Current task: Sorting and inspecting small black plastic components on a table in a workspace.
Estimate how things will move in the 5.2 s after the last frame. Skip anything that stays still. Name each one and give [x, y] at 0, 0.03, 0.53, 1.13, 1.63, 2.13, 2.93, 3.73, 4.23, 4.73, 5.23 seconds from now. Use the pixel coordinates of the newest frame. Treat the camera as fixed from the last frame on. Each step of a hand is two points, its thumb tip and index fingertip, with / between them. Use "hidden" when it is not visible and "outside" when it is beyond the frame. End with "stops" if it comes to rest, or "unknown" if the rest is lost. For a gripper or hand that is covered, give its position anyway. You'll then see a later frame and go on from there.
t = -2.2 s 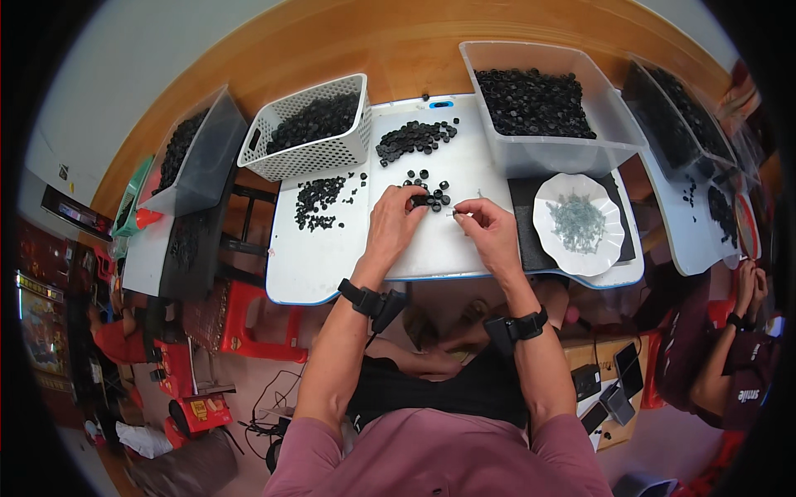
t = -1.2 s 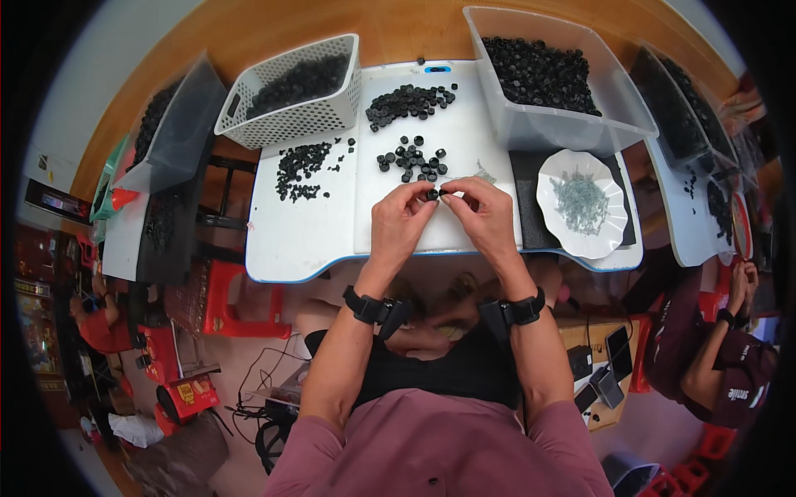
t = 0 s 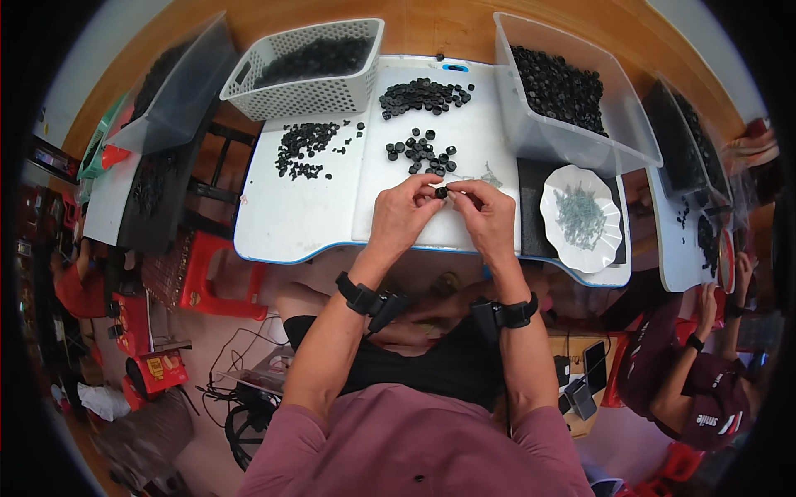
round black plastic cap: [440, 193] [440, 193] [440, 194] [434, 192] [434, 189] [424, 186] hidden hidden hidden hidden hidden
left hand: [441, 200]/[438, 184] [441, 200]/[438, 184] [440, 201]/[439, 185] [432, 199]/[434, 183] [436, 196]/[436, 186] [429, 191]/[427, 181] [445, 197]/[444, 187] [473, 198]/[476, 182] [473, 197]/[475, 190] [477, 204]/[477, 196] [454, 193]/[454, 179]
right hand: [453, 194]/[451, 186] [454, 194]/[451, 186] [453, 194]/[451, 188] [449, 202]/[440, 191] [460, 192]/[460, 181] [468, 191]/[466, 186] [519, 178]/[518, 173] [490, 197]/[495, 199] [483, 201]/[488, 195] [511, 194]/[511, 185] [506, 196]/[510, 188]

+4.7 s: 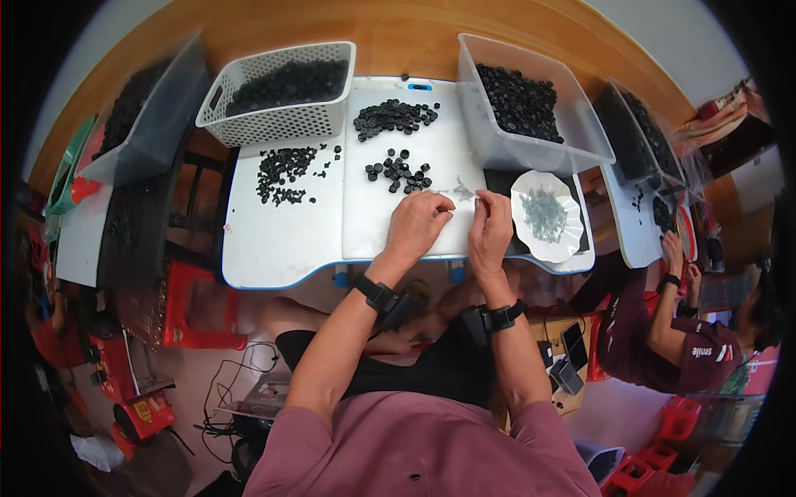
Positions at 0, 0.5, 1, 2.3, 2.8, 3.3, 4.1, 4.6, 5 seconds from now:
left hand: [451, 214]/[450, 207] [429, 206]/[429, 194] [395, 200]/[395, 188] [423, 218]/[425, 207] [424, 220]/[426, 209] [425, 221]/[425, 209] [427, 224]/[424, 210] [421, 215]/[419, 205] [428, 216]/[425, 211]
right hand: [481, 202]/[481, 194] [477, 205]/[480, 197] [457, 210]/[460, 203] [436, 214]/[441, 200] [433, 219]/[436, 206] [436, 217]/[436, 210] [431, 218]/[431, 217] [429, 220]/[430, 207] [431, 219]/[433, 207]

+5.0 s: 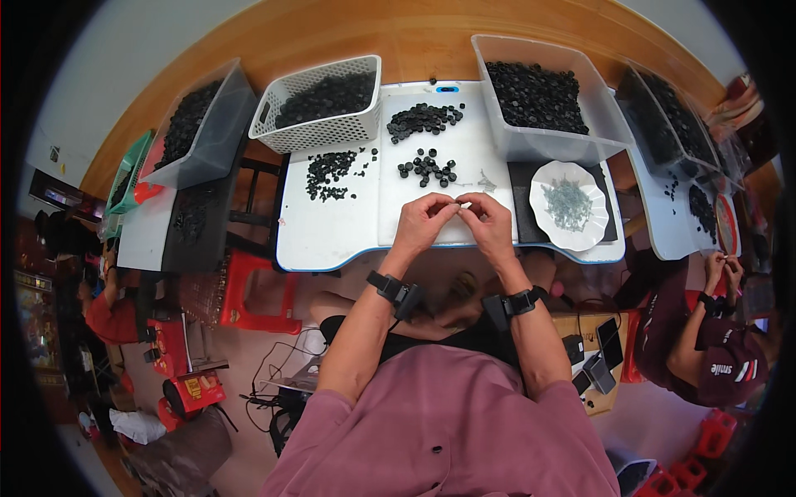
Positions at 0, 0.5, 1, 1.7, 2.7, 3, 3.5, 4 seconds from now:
round black plastic cap: hidden hidden [441, 185] [452, 200] stops
left hand: [455, 207]/[454, 203] [449, 202]/[449, 200] [443, 190]/[437, 179] [454, 208]/[451, 193] stops

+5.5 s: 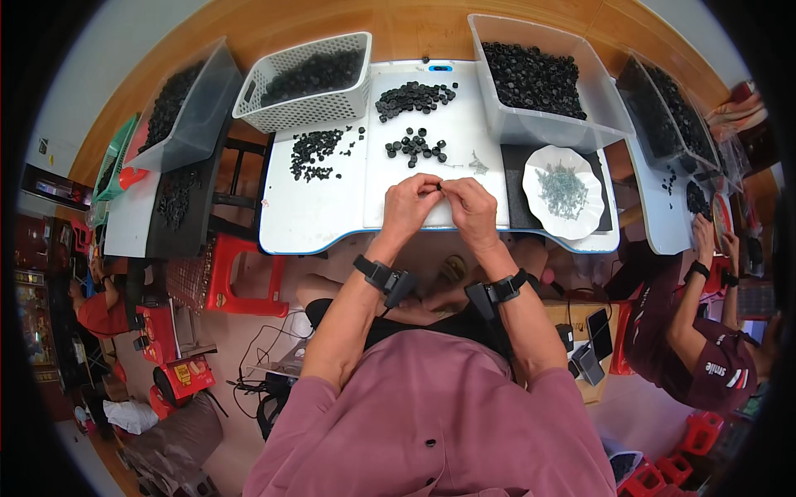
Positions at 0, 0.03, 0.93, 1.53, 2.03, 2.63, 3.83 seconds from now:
right hand: [449, 189]/[447, 184] [449, 189]/[447, 184] [453, 188]/[451, 181] [453, 186]/[451, 180] [452, 189]/[449, 182] [451, 189]/[449, 180] [488, 190]/[482, 182]

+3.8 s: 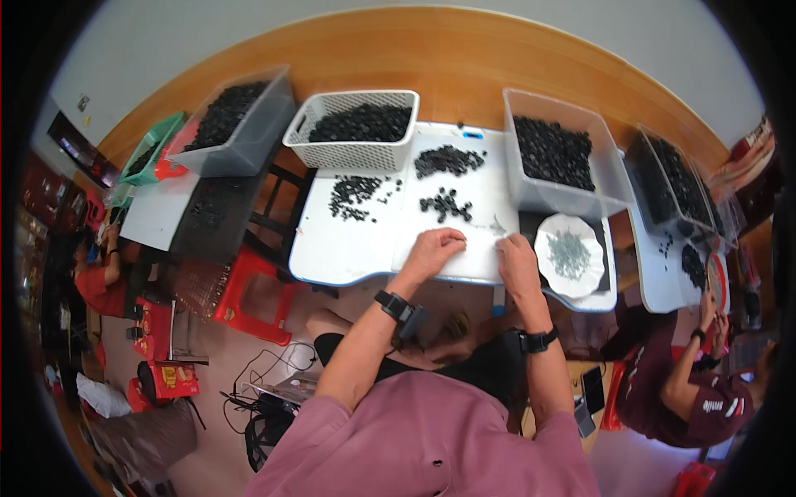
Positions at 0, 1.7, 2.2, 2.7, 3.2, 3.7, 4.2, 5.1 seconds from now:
small black plastic insert: hidden [449, 227] [462, 238] [464, 240] [461, 240] [464, 236] [472, 240] [474, 234]
left hand: [462, 245]/[464, 241] [445, 233]/[441, 225] [459, 242]/[461, 235] [462, 245]/[461, 237] [460, 244]/[459, 236] [462, 242]/[461, 234] [458, 244]/[459, 231] [459, 241]/[455, 230]
right hand: [504, 250]/[500, 243] [477, 235]/[477, 231] [474, 237]/[473, 232] [470, 240]/[470, 235] [469, 240]/[469, 238] [473, 238]/[472, 235] stops

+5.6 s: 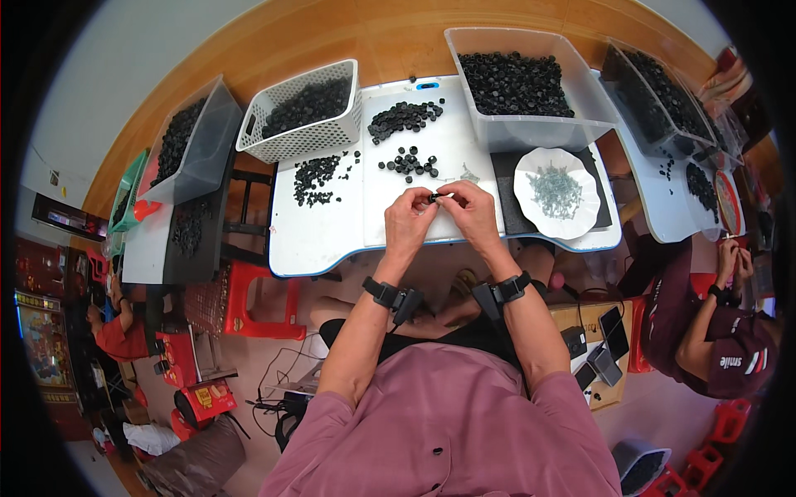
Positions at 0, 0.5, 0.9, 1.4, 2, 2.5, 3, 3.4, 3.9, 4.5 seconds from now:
round black plastic cap: [430, 199] [434, 199] [434, 200] [433, 201] [429, 201] [428, 196] [430, 199] [426, 195] [384, 139] hidden
round black plastic cap: hidden hidden hidden hidden hidden hidden [437, 174] [436, 178] [450, 190] [439, 187]
left hand: [435, 201]/[427, 192] [433, 207]/[430, 191] [434, 207]/[431, 193] [434, 208]/[431, 195] [430, 207]/[426, 194] [428, 203]/[429, 196] [434, 204]/[431, 194] [430, 200]/[427, 190] [380, 148]/[374, 139] [437, 197]/[436, 179]
right hand: [440, 199]/[440, 190] [442, 200]/[440, 192] [443, 201]/[440, 194] [444, 200]/[440, 195] [439, 204]/[435, 198] [441, 201]/[438, 191] [445, 175]/[446, 169] [440, 184]/[441, 177] [452, 195]/[455, 187] [446, 190]/[444, 182]

